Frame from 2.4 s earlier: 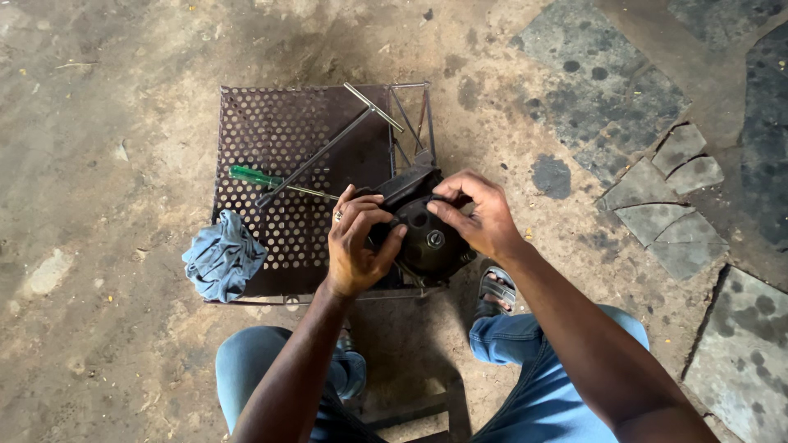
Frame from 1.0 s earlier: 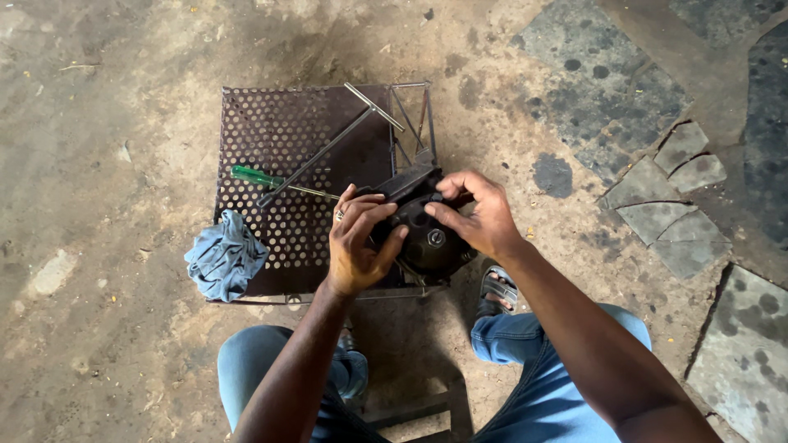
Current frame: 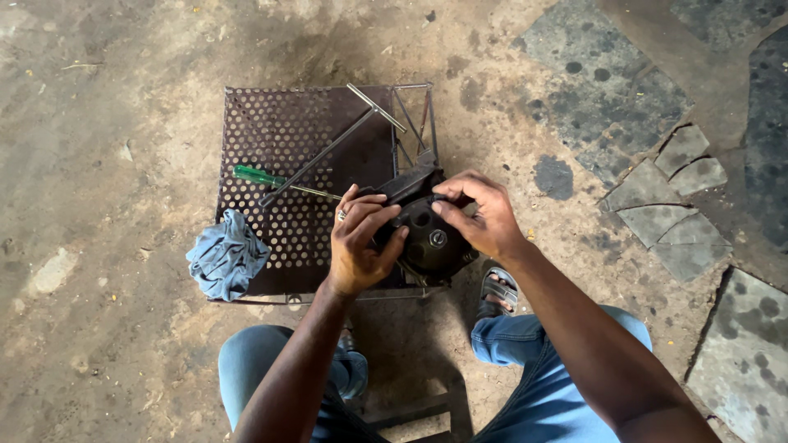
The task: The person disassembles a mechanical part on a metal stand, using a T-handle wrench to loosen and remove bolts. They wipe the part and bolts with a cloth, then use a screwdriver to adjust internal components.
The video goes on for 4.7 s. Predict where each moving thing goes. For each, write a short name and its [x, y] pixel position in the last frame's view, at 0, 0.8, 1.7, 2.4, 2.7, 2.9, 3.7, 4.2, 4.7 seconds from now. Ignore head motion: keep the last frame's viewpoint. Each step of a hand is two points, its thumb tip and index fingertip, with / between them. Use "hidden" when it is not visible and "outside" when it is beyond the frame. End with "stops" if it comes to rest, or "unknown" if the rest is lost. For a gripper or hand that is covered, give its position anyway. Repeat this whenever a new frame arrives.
short dark bolt: hidden [394, 220] hidden hidden hidden [325, 207] hidden hidden hidden
left hand: [404, 230]/[396, 212] [404, 224]/[392, 216] [298, 184]/[304, 180] [320, 198]/[322, 200] [324, 200]/[318, 201] [315, 194]/[310, 194] [398, 235]/[394, 214] [398, 236]/[395, 218] [397, 233]/[395, 221]

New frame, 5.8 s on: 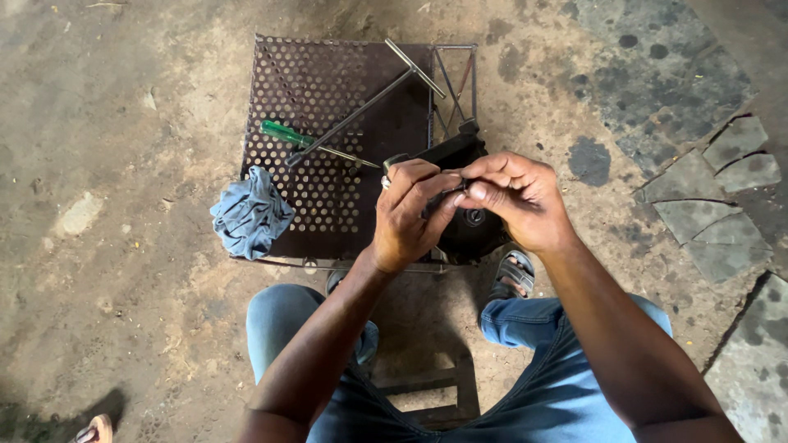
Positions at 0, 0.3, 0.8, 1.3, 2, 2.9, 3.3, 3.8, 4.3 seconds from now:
blue cloth rag: [251, 214] [251, 214] [251, 214] [271, 203] [303, 199] [340, 207] [332, 218] [295, 189] [281, 191]
short dark bolt: [463, 185] [462, 185] [464, 182] [495, 154] [486, 155] [440, 206] [433, 216] [474, 171] [472, 169]
left hand: [459, 196]/[453, 178] [459, 194]/[446, 178] [451, 191]/[443, 179] [276, 200]/[249, 192] [255, 153]/[274, 162] [429, 218]/[427, 216] [426, 211]/[423, 207] [266, 168]/[258, 157] [321, 181]/[299, 174]
right hand: [478, 191]/[472, 175] [475, 193]/[474, 176] [474, 193]/[472, 173] [500, 169]/[508, 150] [507, 159]/[502, 145] [450, 201]/[447, 219] [436, 223]/[443, 211] [475, 186]/[486, 168] [476, 177]/[481, 157]

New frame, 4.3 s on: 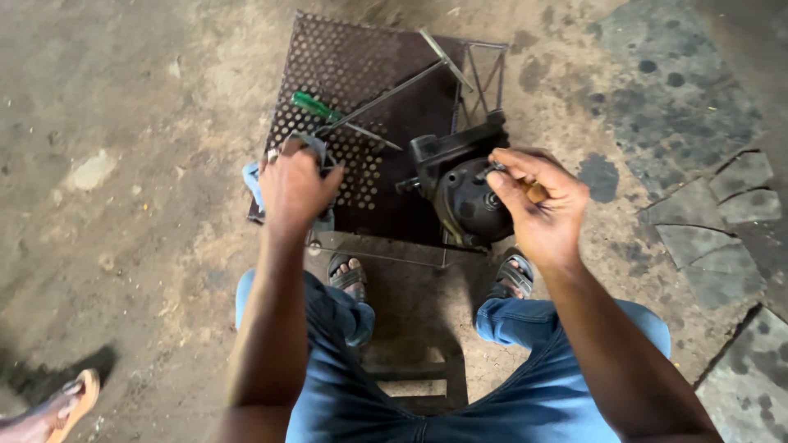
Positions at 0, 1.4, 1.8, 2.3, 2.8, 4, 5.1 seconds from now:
short dark bolt: [490, 170] [367, 164] [370, 160] hidden hidden hidden [376, 140]
short dark bolt: [515, 234] [515, 234] [515, 234] [515, 234] [498, 232] [493, 210] [489, 213]
left hand: [336, 167]/[315, 158] [369, 169]/[369, 158] [376, 163]/[371, 157] [374, 142]/[372, 137] [421, 181]/[426, 168] [457, 234]/[449, 213] [456, 238]/[455, 216]
right hand: [493, 178]/[501, 158] [505, 175]/[511, 167] [492, 192]/[496, 180] [505, 207]/[509, 191] [501, 238]/[505, 225] [489, 223]/[500, 199] [494, 222]/[498, 208]

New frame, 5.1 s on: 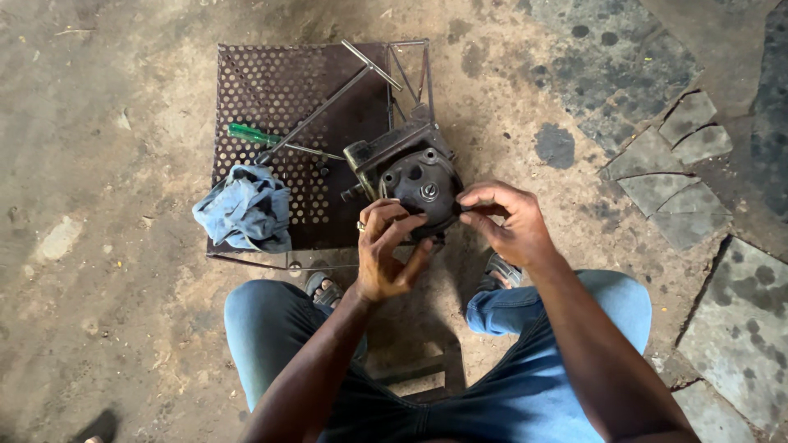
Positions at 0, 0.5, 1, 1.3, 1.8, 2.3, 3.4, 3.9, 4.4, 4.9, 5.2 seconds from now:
blue cloth rag: [244, 208] [244, 208] [244, 208] [244, 208] [256, 208] [259, 209] [310, 217] [312, 225] stops
short dark bolt: [459, 208] [461, 209] [462, 208] [491, 184] [497, 175] [493, 182] [436, 223] [411, 254] [413, 250] [407, 246] [414, 242]
left hand: [427, 243]/[419, 223] [428, 242]/[422, 221] [429, 243]/[421, 228] [394, 227]/[387, 202] [220, 191]/[214, 187] [248, 210]/[236, 202] [383, 234]/[376, 233] [400, 254]/[393, 245] [402, 243]/[391, 234] [387, 230]/[379, 224] [374, 228]/[365, 210]
right hand: [463, 218]/[464, 204] [463, 221]/[463, 202] [465, 216]/[468, 204] [503, 186]/[505, 171] [510, 174]/[505, 164] [507, 180]/[504, 173] [457, 218]/[444, 215] [421, 244]/[417, 249] [415, 263]/[420, 244] [409, 257]/[421, 244] [425, 245]/[439, 230]

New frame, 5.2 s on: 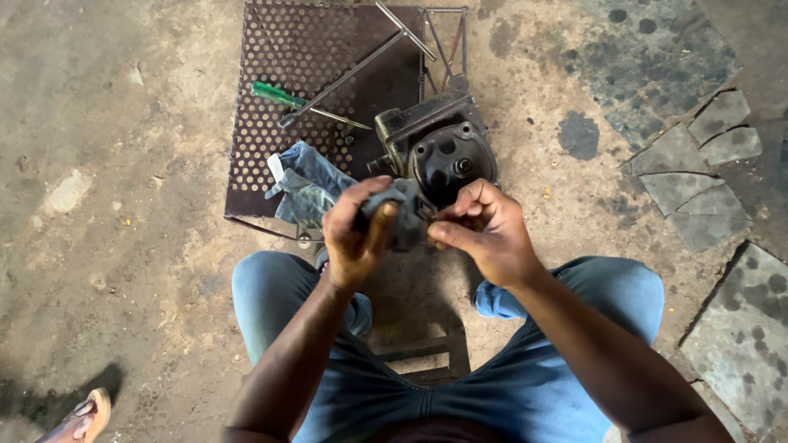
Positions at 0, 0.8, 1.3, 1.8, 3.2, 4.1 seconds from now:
blue cloth rag: [330, 197] [327, 201] [394, 257] [455, 282] [258, 159] [252, 160]
short dark bolt: [430, 223] [430, 216] [366, 172] [319, 139] [337, 144] [337, 144]
left hand: [391, 205]/[383, 185] [425, 226]/[425, 206] [344, 196]/[354, 186] [331, 138]/[330, 126] [242, 145]/[225, 132] [264, 174]/[263, 156]
right hand: [442, 226]/[458, 211] [434, 230]/[461, 219] [420, 258]/[402, 235] [461, 264]/[437, 244] [511, 172]/[511, 169] [446, 218]/[445, 195]

